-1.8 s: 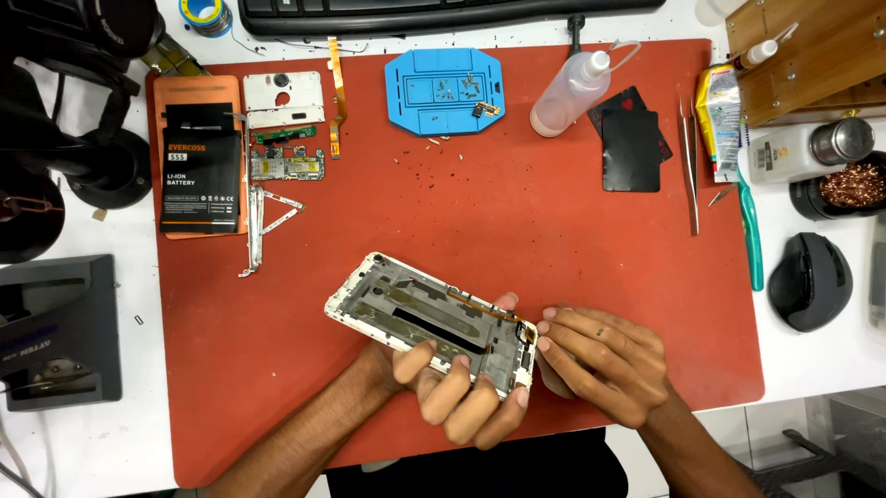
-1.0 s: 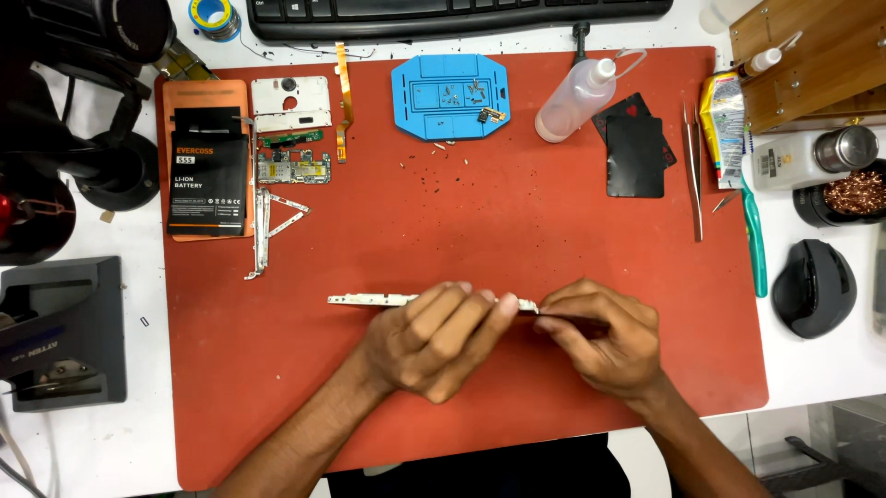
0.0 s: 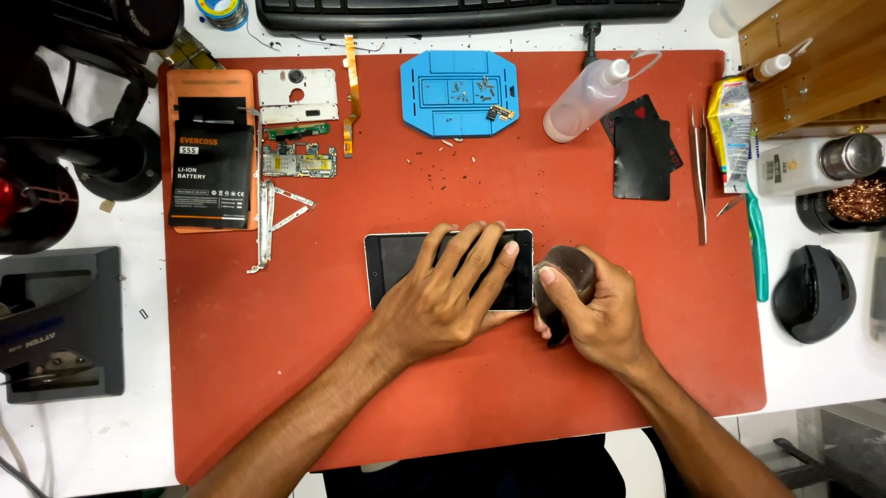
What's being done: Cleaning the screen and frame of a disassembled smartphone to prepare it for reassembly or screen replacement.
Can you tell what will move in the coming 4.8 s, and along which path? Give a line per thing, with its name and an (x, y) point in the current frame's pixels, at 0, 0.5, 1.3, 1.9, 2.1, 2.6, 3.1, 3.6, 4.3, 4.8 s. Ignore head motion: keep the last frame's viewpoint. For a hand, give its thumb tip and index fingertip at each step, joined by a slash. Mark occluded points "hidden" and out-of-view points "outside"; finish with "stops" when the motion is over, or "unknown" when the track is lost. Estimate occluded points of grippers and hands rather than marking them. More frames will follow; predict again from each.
left hand: (517, 302)/(515, 246) (520, 307)/(516, 255) (528, 314)/(513, 267) (527, 319)/(515, 272) (527, 315)/(514, 270) (530, 322)/(519, 274) (529, 307)/(492, 230) (529, 321)/(494, 232) (527, 326)/(503, 241) (528, 336)/(503, 244)
right hand: (541, 269)/(540, 288) (543, 262)/(539, 285) (543, 257)/(541, 282) (542, 254)/(543, 279) (542, 251)/(540, 274) (544, 254)/(543, 279) (539, 258)/(539, 283) (533, 251)/(540, 281) (545, 252)/(549, 282) (538, 248)/(540, 277)

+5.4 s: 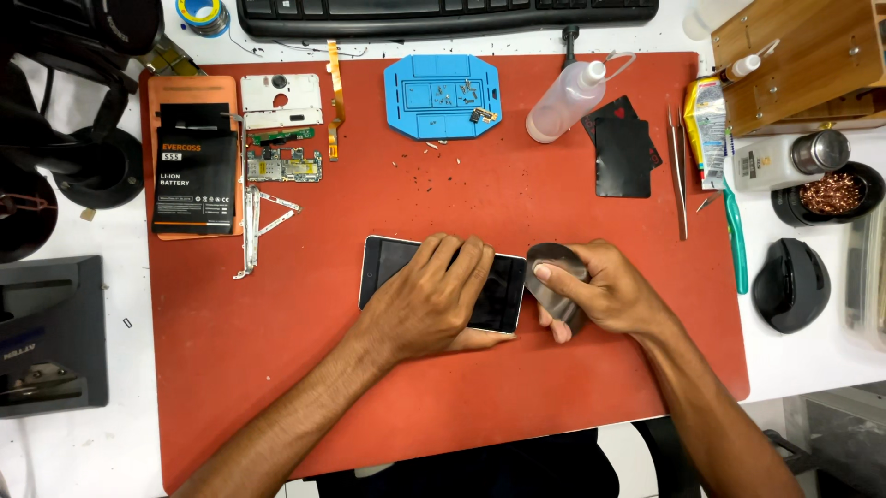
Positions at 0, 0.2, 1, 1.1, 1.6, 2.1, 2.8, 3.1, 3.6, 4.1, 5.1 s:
smartphone screen and frame: (443, 284) (443, 285) (443, 284) (442, 284) (440, 277) (440, 278) (440, 278) (440, 278) (436, 274) (441, 264) (442, 264)
thin metal pry tool: (556, 284) (557, 283) (556, 282) (559, 285) (585, 249) stops
translucent plastic squeeze bottle: (565, 102) (565, 102) (565, 102) (565, 102) (565, 102) (565, 102) (575, 178) (588, 181) (595, 184) (606, 173) (609, 171)
left hand: (513, 335)/(490, 252) (513, 334)/(491, 252) (516, 337)/(491, 252) (517, 334)/(491, 251) (519, 320)/(480, 236) (525, 325)/(486, 237) (527, 166)/(541, 172) (538, 213)/(524, 173) (498, 325)/(489, 238) (519, 293)/(491, 214) (522, 293)/(494, 213)
right hand: (536, 275)/(537, 301) (538, 275)/(540, 302) (534, 274)/(534, 303) (531, 268)/(530, 298) (582, 199)/(580, 199) (542, 125)/(603, 45) (557, 198)/(564, 149) (580, 205)/(579, 156) (582, 210)/(577, 166) (615, 172)/(590, 156) (609, 165)/(587, 162)

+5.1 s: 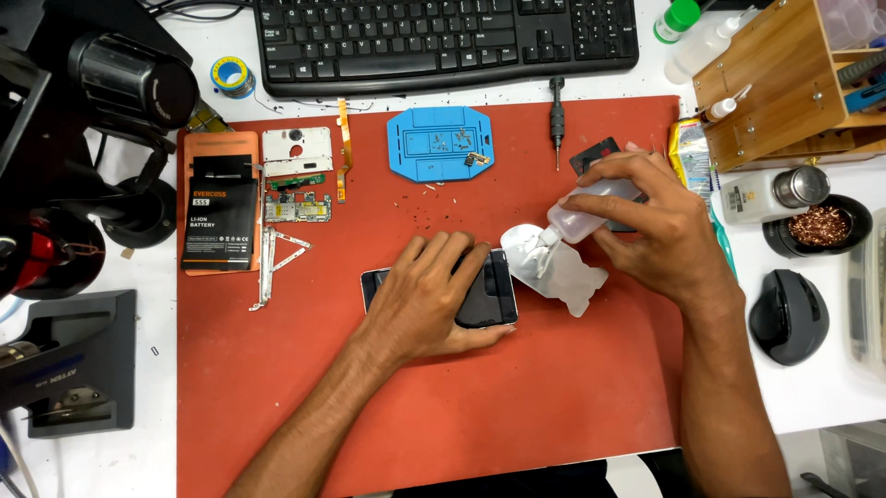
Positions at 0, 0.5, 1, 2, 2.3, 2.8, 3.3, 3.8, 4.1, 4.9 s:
translucent plastic squeeze bottle: (590, 210) (588, 206) (577, 199) (592, 189) (592, 189) (575, 199) (539, 225) (525, 238) (522, 250) (521, 258)
left hand: (515, 323)/(487, 248) (515, 324)/(486, 249) (514, 328)/(485, 252) (518, 328)/(487, 252) (518, 326)/(484, 253) (514, 330)/(486, 254) (505, 290)/(498, 267) (476, 270)/(482, 268) (448, 244)/(455, 246) (457, 249)/(463, 251)
right hand: (590, 204)/(568, 203) (591, 216)/(582, 186) (551, 226)/(580, 178) (569, 210)/(604, 164) (568, 211)/(602, 163) (549, 223)/(580, 176) (523, 237)/(530, 198) (509, 248)/(514, 214) (505, 261)/(504, 226) (504, 271)/(505, 234)

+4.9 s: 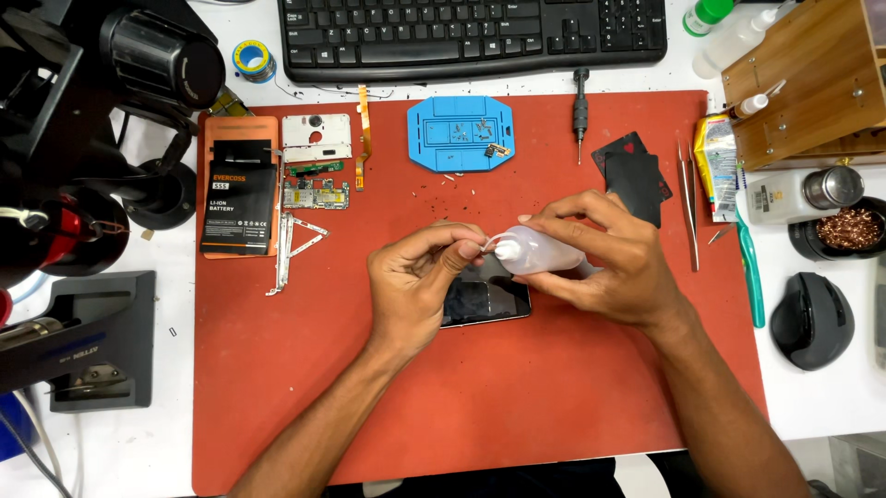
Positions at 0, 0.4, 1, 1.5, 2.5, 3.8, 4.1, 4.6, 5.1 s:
smartphone screen and frame: (455, 289) (455, 289) (455, 289) (455, 289) (443, 272) (439, 271) (441, 271) (440, 279) (446, 290)
thin metal pry tool: (564, 266) (564, 266) (564, 266) (564, 266) (547, 242) (539, 241) (538, 240) (540, 247) (547, 258)
translucent plastic squeeze bottle: (540, 250) (542, 254) (563, 182) (564, 131) stops
left hand: (476, 240)/(481, 242) (477, 239)/(479, 243) (485, 234)/(478, 211) (513, 305)/(494, 234) (504, 301)/(490, 225) (504, 298)/(485, 223) (505, 298)/(485, 222) (506, 308)/(492, 233) (507, 331)/(503, 257)
right hand: (522, 264)/(525, 226) (520, 270)/(524, 226) (543, 203)/(570, 156) (546, 166)/(614, 97) (527, 245)/(528, 253) (519, 234)/(519, 249) (520, 235)/(526, 255) (524, 238)/(530, 260) (533, 260)/(549, 279)

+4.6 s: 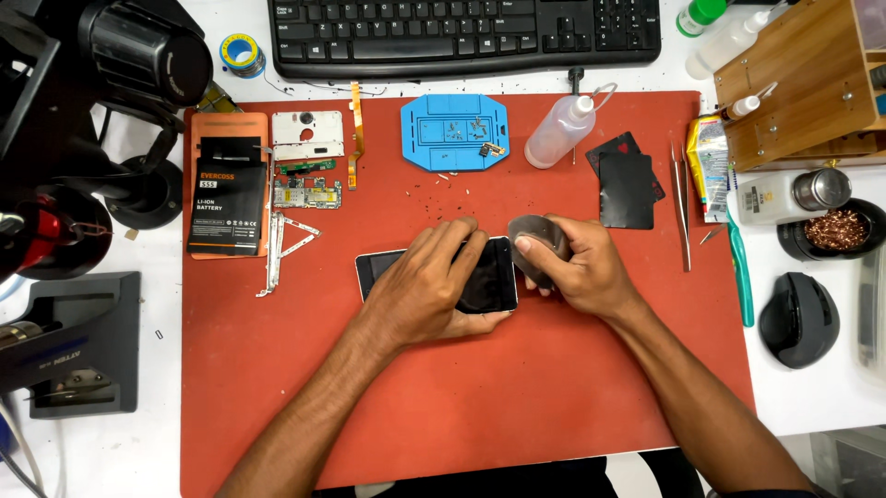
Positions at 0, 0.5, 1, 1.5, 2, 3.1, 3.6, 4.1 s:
thin metal pry tool: (537, 250) (544, 262) (553, 275) (543, 255) (536, 249) (544, 258) (544, 251) (557, 240)
left hand: (501, 310)/(487, 235) (502, 333)/(498, 259) (516, 340)/(495, 273) (531, 297)/(424, 204) (518, 282)/(439, 247) (523, 297)/(454, 268) (526, 290)/(449, 259) (545, 330)/(443, 238)
right hand: (520, 241)/(526, 262) (529, 262)/(544, 281) (523, 277)/(535, 293) (522, 243)/(526, 264) (519, 232)/(525, 257) (526, 253)/(540, 270) (529, 242)/(536, 258) (546, 227)/(541, 234)

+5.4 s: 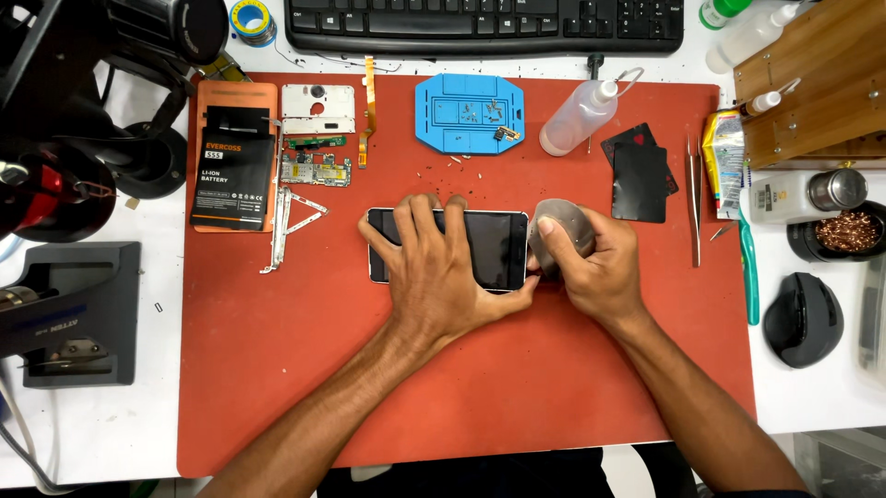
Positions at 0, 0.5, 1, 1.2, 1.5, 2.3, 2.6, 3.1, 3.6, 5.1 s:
smartphone screen and frame: (447, 249) (447, 250) (449, 255) (451, 259) (453, 265) (455, 275) (456, 275) (455, 277) stops
thin metal pry tool: (559, 235) (558, 235) (560, 238) (561, 241) (559, 248) (556, 266) (554, 269) (551, 272) (547, 273) (538, 275)
left hand: (538, 273)/(454, 210) (534, 278)/(454, 205) (535, 287)/(458, 225) (533, 297)/(462, 239) (532, 310)/(466, 247) (531, 339)/(470, 260) (531, 333)/(469, 268) (530, 333)/(470, 274) stops
right hand: (543, 222)/(537, 242) (546, 219)/(542, 237) (541, 220)/(541, 249) (539, 227)/(545, 248) (536, 240)/(545, 257) (529, 262)/(547, 286) (526, 267)/(539, 289) (523, 268)/(537, 289) (518, 266)/(532, 287) (514, 262)/(534, 282)

